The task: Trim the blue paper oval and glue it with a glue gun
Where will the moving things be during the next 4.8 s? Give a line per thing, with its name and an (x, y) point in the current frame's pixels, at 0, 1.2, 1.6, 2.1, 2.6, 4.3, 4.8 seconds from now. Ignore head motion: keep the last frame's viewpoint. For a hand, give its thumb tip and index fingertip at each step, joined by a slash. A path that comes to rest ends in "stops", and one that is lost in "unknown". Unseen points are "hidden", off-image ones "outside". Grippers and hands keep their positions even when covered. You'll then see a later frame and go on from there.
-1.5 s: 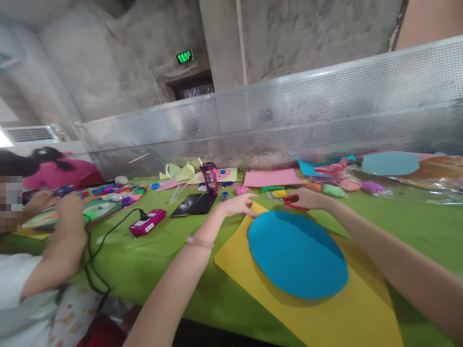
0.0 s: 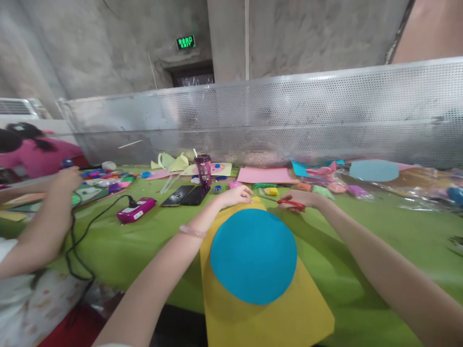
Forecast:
blue paper oval: (253, 255) (253, 255) (253, 255) (253, 255) (253, 255) (253, 255) (278, 235)
yellow paper sheet: (260, 304) (261, 303) (261, 303) (260, 304) (260, 305) (317, 262) (317, 262)
red-handled scissors: (288, 203) (287, 204) (287, 205) (287, 204) (286, 205) (298, 198) (313, 193)
left hand: (254, 202)/(253, 196) (253, 202)/(253, 196) (253, 202)/(254, 197) (254, 204)/(258, 196) (253, 203)/(261, 199) (183, 271)/(177, 279) (278, 216)/(280, 201)
right hand: (278, 207)/(288, 210) (277, 207)/(287, 211) (278, 208)/(287, 211) (278, 208)/(289, 210) (278, 209)/(288, 210) (291, 191)/(293, 205) (306, 187)/(308, 196)

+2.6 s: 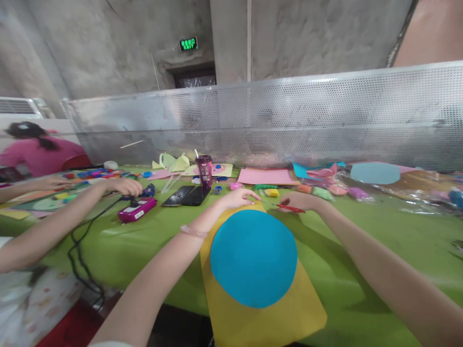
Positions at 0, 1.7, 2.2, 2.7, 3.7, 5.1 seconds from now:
blue paper oval: (253, 257) (253, 257) (279, 237) (269, 202) (284, 181) hidden
yellow paper sheet: (260, 307) (292, 251) stops
red-handled scissors: (287, 206) (299, 200) (314, 195) (312, 194) (327, 186) hidden
left hand: (254, 204)/(261, 201) (184, 272)/(177, 279) (278, 217)/(280, 202) (257, 178)/(255, 178) (267, 184)/(266, 183) unknown
right hand: (278, 210)/(289, 212) (292, 193)/(294, 207) (307, 189)/(309, 198) (302, 189)/(300, 194) (314, 182)/(316, 186) unknown

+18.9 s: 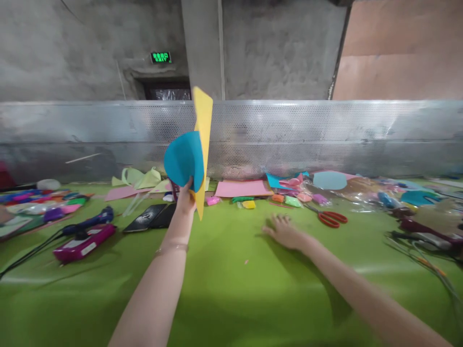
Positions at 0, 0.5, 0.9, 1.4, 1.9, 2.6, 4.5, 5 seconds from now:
blue paper oval: hidden (182, 174) (216, 194) (234, 190) (228, 186) (237, 208) (236, 222) (235, 204)
yellow paper sheet: hidden (187, 149) (211, 174) (250, 212) (254, 197) (253, 196) (248, 234) (248, 234)
red-handled scissors: (329, 218) (329, 218) (329, 218) (329, 218) (329, 218) (329, 218) hidden (314, 217)
right hand: (257, 230)/(261, 218) (229, 262)/(228, 243) outside (278, 179)/(276, 174) (279, 189)/(275, 192) (280, 189)/(280, 185) unknown

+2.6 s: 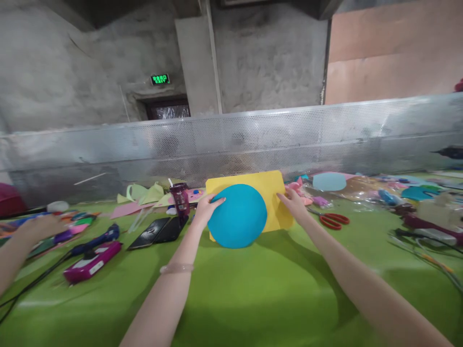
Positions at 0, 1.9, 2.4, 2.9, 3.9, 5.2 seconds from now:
blue paper oval: (237, 216) (238, 230) (236, 213) (240, 220) (243, 205) (243, 204)
yellow paper sheet: (252, 203) (250, 242) stops
red-handled scissors: (331, 220) hidden (314, 219) (306, 215) (286, 202) (280, 210)
left hand: (226, 198)/(224, 196) (222, 214)/(219, 214) (218, 197)/(218, 197) (223, 195)/(223, 197) (227, 196)/(227, 197) (226, 194)/(225, 192)

